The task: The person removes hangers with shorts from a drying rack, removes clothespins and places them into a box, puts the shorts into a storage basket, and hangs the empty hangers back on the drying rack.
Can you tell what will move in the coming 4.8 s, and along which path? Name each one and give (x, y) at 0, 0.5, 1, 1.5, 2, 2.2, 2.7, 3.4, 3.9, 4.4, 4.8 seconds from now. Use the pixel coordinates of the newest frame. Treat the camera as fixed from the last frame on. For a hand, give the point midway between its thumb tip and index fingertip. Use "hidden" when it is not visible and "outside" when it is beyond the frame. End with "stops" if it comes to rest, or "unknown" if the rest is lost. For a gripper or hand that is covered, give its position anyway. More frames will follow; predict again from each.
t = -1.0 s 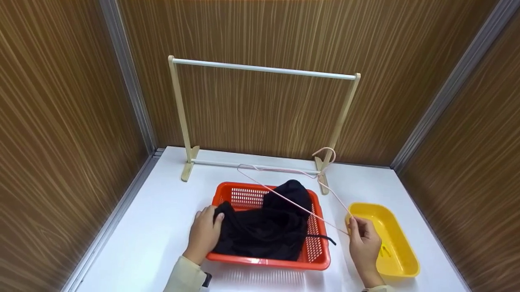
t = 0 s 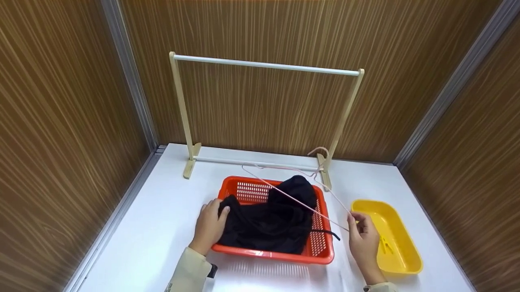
pink wire hanger: (302, 188) (311, 166) (314, 159) (319, 149) (316, 130) (312, 127) (302, 115) (294, 100) (292, 99) (285, 109) (286, 106)
right hand: (354, 212) (363, 197) (367, 189) (372, 176) (371, 157) (365, 151) (354, 133) (343, 116) (337, 111) (331, 120) (334, 136)

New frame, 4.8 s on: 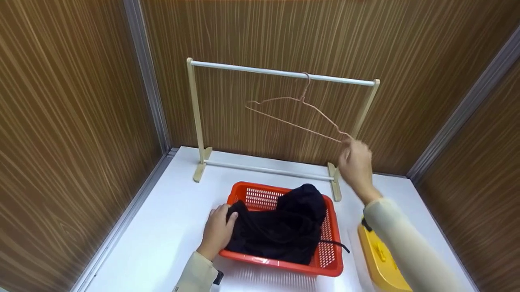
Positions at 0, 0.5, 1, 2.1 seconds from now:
left hand: (240, 210) (241, 210) (241, 211) (260, 223)
right hand: (347, 146) (342, 199) (322, 221) (311, 247)

